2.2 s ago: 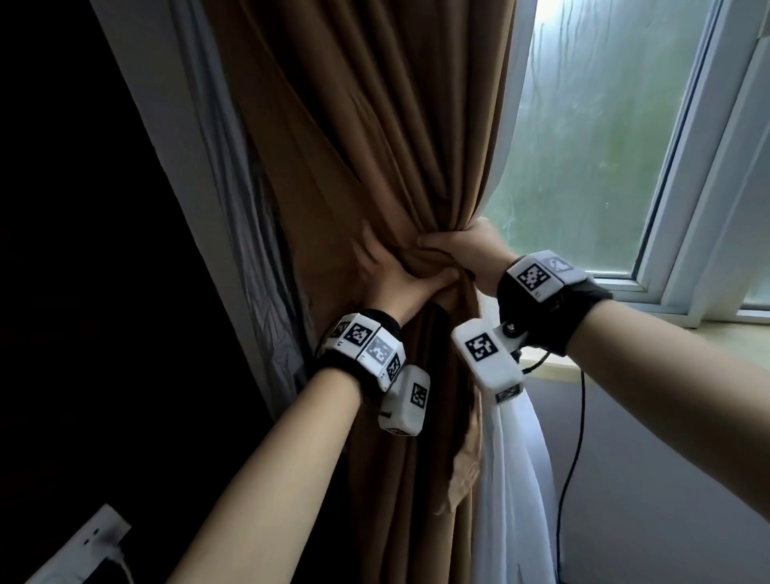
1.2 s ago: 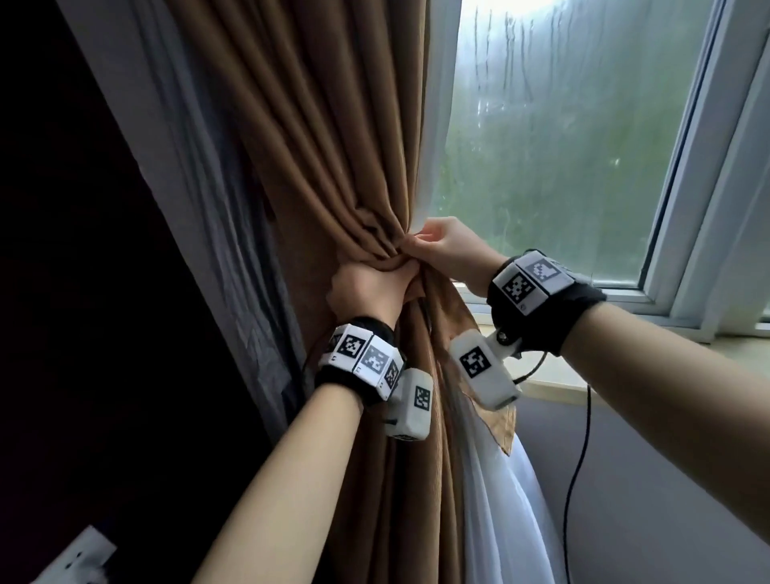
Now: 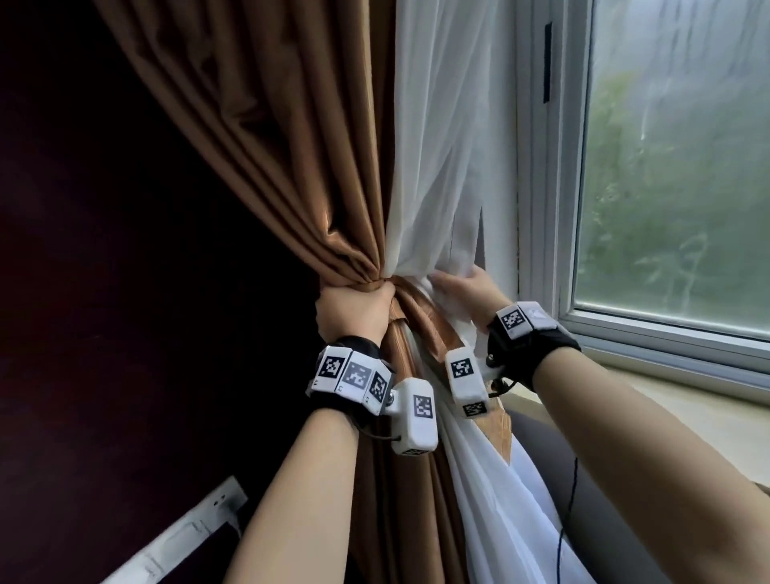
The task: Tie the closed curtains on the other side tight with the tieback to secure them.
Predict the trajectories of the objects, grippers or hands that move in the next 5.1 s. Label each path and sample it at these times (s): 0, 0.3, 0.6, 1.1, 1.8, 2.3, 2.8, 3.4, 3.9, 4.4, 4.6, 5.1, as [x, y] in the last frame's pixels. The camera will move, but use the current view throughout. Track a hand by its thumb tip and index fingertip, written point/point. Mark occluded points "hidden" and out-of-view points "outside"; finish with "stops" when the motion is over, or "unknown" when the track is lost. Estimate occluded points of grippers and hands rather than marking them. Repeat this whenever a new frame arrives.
brown curtain with sheer and grey layers: [367, 247] [360, 245] [376, 256] [350, 260] [348, 257] [338, 254] [361, 260] [382, 256] [377, 253] [375, 251] [383, 254] [383, 256]
brown fabric tieback: [433, 328] [445, 364] [481, 380] [472, 389] [458, 348] [421, 323] [453, 344] [407, 327] [423, 328] [467, 326] [470, 309] [434, 330]
left hand: [390, 278]/[355, 277] [383, 275]/[353, 278] [418, 289]/[401, 288] [379, 279]/[347, 293] [374, 272]/[349, 288] [368, 270]/[348, 284] [388, 276]/[364, 287] [432, 265]/[390, 285] [406, 267]/[373, 278] [403, 267]/[369, 275] [409, 268]/[375, 275] [415, 272]/[382, 277]
right hand: [423, 271]/[434, 270] [427, 314]/[422, 275] [412, 342]/[387, 303] [408, 360]/[367, 304] [460, 284]/[448, 288] [422, 274]/[426, 274] [445, 300]/[441, 268] [418, 326]/[405, 316] [434, 346]/[439, 307] [487, 339]/[488, 342] [509, 298]/[490, 300] [436, 335]/[449, 320]

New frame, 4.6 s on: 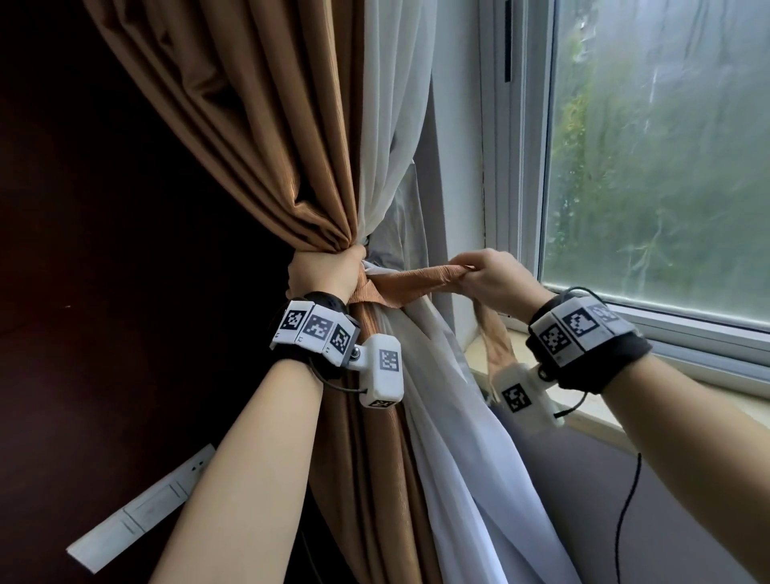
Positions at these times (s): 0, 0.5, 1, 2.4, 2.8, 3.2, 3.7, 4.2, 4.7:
brown curtain with sheer and grey layers: [337, 229] [337, 230] [339, 232] [339, 228] [331, 233] [325, 236] [331, 238] [358, 234] [389, 225]
brown fabric tieback: [421, 283] [383, 302] [392, 295] [403, 268] [380, 296] [372, 297] [363, 312] [384, 306] [421, 290]
left hand: [361, 243]/[332, 249] [367, 246]/[338, 251] [369, 244]/[338, 248] [363, 248]/[337, 256] [369, 258]/[355, 262] [365, 259]/[351, 254] [377, 259]/[387, 266] [405, 253]/[410, 255] [305, 262]/[297, 256]
right hand: [458, 273]/[441, 275] [384, 307]/[399, 293] [420, 297]/[410, 295] [464, 217]/[459, 212] [384, 235]/[383, 244] [384, 247]/[367, 248] [350, 297]/[364, 297] [373, 282]/[367, 269] [415, 278]/[411, 270]

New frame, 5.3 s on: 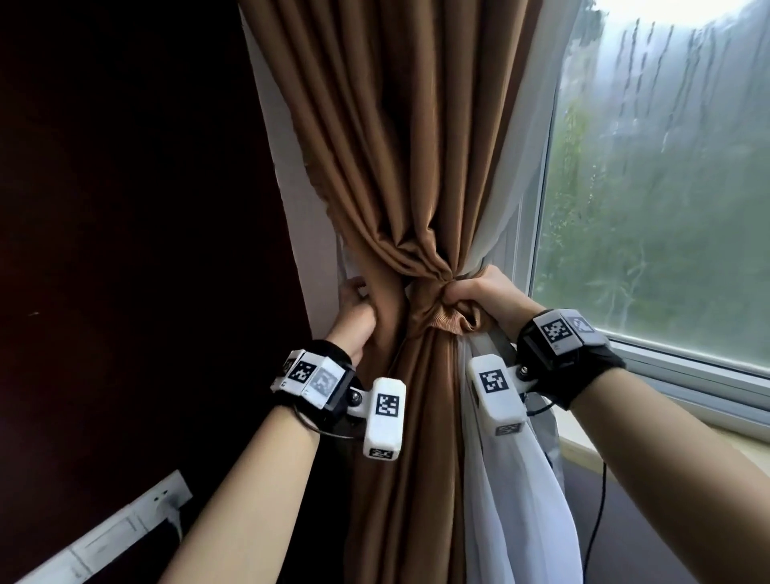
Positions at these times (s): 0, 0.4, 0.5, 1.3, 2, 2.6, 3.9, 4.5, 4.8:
brown curtain with sheer and grey layers: [421, 253] [423, 252] [423, 252] [423, 260] [428, 259] [439, 253] [460, 233] [450, 245] [453, 243]
brown fabric tieback: [451, 317] [453, 313] [451, 311] [441, 324] [457, 321] [463, 322] [467, 312] [459, 311] [461, 318]
left hand: [389, 288]/[383, 284] [401, 276]/[423, 283] [379, 286]/[418, 282] [397, 304]/[401, 293] [441, 303]/[432, 284] [471, 321]/[464, 299] [398, 268]/[349, 255] [381, 271]/[392, 273] [423, 289]/[424, 293]
right hand: [442, 302]/[445, 297] [447, 299]/[436, 286] [447, 298]/[438, 288] [435, 308]/[420, 287] [444, 297]/[436, 273] [418, 280]/[438, 258] [450, 267]/[467, 253] [451, 267]/[469, 241] [445, 272]/[465, 248]

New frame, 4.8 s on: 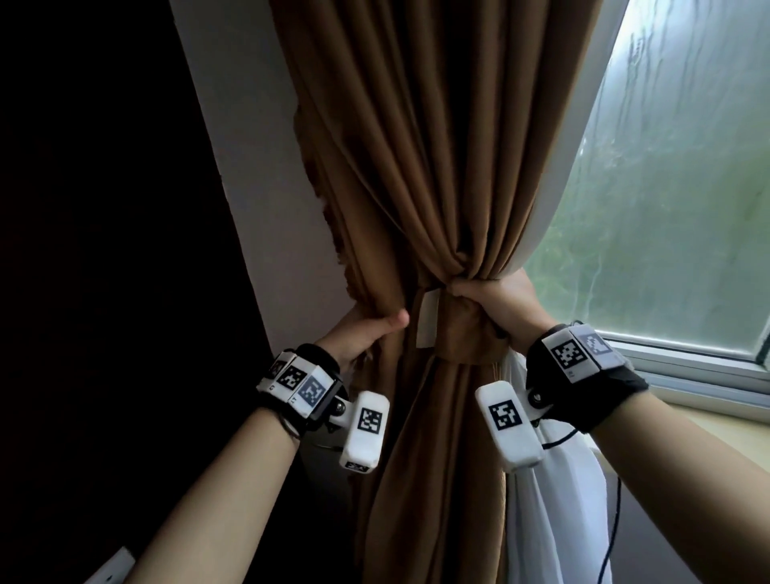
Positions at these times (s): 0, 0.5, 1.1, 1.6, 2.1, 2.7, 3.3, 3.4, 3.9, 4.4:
brown curtain with sheer and grey layers: [445, 253] [448, 257] [448, 249] [449, 250] [455, 258] [455, 260] [456, 261] [457, 262] [456, 258] [460, 264]
brown fabric tieback: [461, 331] [477, 352] [468, 336] [467, 335] [468, 342] [468, 348] [467, 344] [469, 343] [471, 341] [484, 348]
left hand: [421, 304]/[415, 308] [400, 294]/[415, 298] [431, 290]/[375, 270] [377, 288]/[356, 278] [442, 285]/[431, 283] [464, 331]/[459, 306] [477, 322]/[457, 302] [474, 323]/[465, 298] [471, 299]/[431, 292] [497, 329]/[460, 294]
right hand: [441, 285]/[457, 257] [443, 308]/[445, 279] [437, 286]/[450, 256] [437, 281]/[451, 252] [439, 286]/[453, 261] [451, 286]/[449, 291] [461, 290]/[441, 296] [465, 289]/[443, 296] [453, 286]/[462, 258] [427, 300]/[456, 273]

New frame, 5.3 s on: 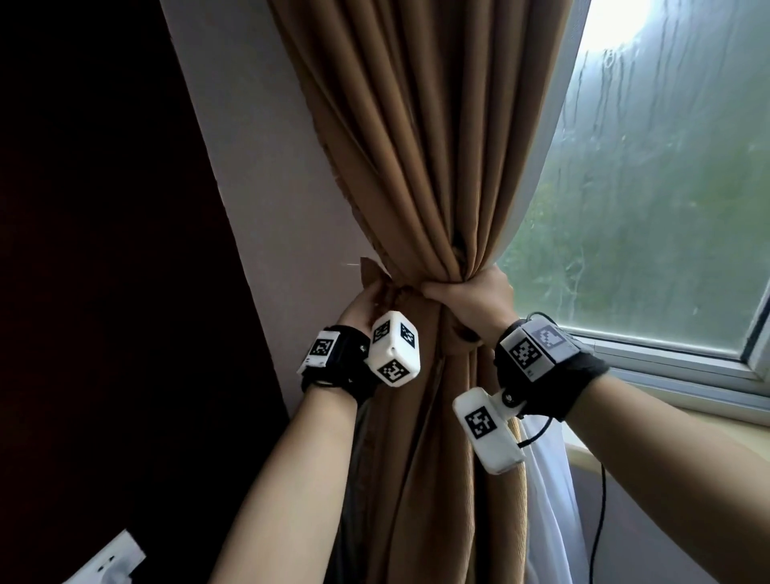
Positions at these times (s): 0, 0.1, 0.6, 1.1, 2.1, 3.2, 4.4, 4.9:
brown fabric tieback: [377, 276] [368, 274] [355, 295] [364, 307] [375, 314] [368, 304] [475, 330] [469, 332]
left hand: [380, 273]/[404, 278] [380, 279]/[397, 286] [334, 310]/[339, 295] [345, 267]/[362, 297] [376, 300]/[378, 292] [351, 312]/[365, 310] [386, 294]/[398, 303] [429, 285]/[423, 283]
right hand: [420, 282]/[451, 267] [423, 279]/[453, 267] [424, 278]/[456, 263] [422, 280]/[452, 265] [430, 280]/[462, 266] [431, 280]/[462, 259] [434, 279]/[467, 254] [412, 281]/[442, 258]

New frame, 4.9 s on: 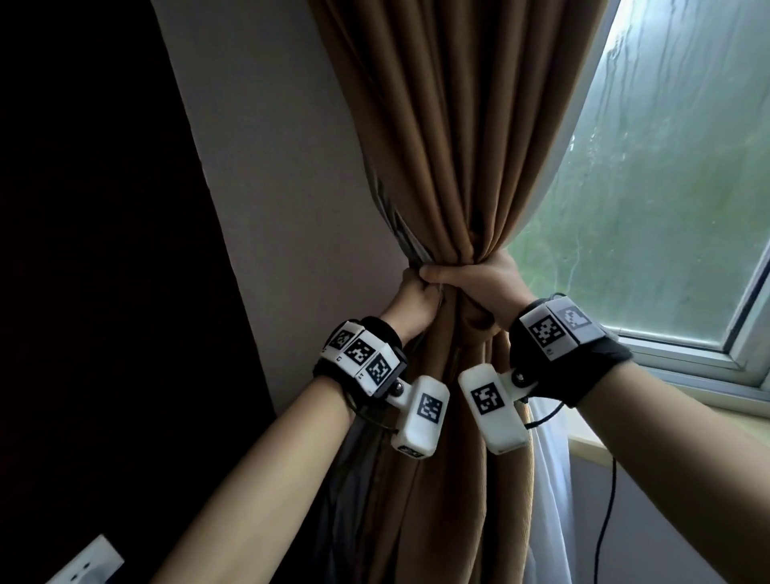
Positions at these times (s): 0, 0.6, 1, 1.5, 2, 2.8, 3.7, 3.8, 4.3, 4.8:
brown curtain with sheer and grey layers: [457, 241] [468, 240] [483, 243] [473, 238] [465, 239] [466, 264] [475, 264] [475, 265] [468, 264] [453, 261]
brown fabric tieback: [476, 323] [390, 299] [372, 277] [393, 301] [464, 308] [466, 327] [474, 308] [475, 314] [462, 314] [450, 308]
left hand: [435, 274]/[427, 272] [395, 285]/[402, 301] [358, 266]/[351, 268] [421, 288]/[407, 297] [449, 299]/[453, 282] [433, 308]/[434, 313] [452, 315]/[443, 315] [444, 313]/[437, 312] [428, 312]/[433, 309] [432, 329]/[424, 324]
right hand: [420, 269]/[449, 246] [447, 261]/[476, 245] [462, 262]/[486, 238] [455, 255]/[479, 250] [440, 268]/[438, 281] [459, 309]/[465, 295] [457, 310]/[508, 270] [467, 305]/[501, 272] [440, 323]/[514, 260] [433, 306]/[505, 260]

